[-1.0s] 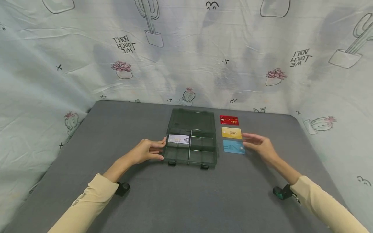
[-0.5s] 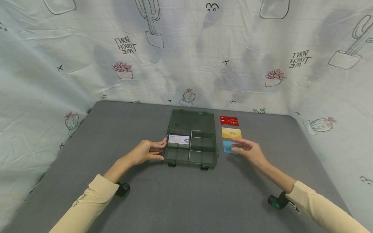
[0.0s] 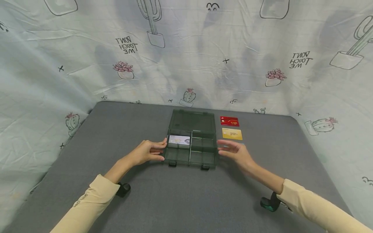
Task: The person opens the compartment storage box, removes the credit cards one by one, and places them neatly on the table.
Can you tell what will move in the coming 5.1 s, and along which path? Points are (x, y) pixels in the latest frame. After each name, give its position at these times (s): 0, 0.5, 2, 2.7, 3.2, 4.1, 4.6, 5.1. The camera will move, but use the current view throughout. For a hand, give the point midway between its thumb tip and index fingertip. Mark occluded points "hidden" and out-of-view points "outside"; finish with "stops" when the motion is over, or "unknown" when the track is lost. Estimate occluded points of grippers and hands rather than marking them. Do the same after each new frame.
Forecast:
right hand: (217, 148) (203, 145) (191, 137) (187, 139) (185, 140) (184, 142) (185, 144) (183, 136)

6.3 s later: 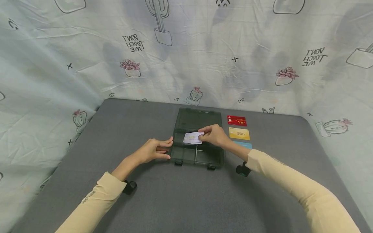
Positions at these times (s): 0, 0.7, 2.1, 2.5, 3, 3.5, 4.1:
pale lavender VIP card: (194, 138) (196, 136) (207, 141) (213, 145) (216, 155) (221, 166) (235, 173)
right hand: (197, 137) (200, 136) (211, 143) (217, 147) (222, 156) (228, 168) (241, 175)

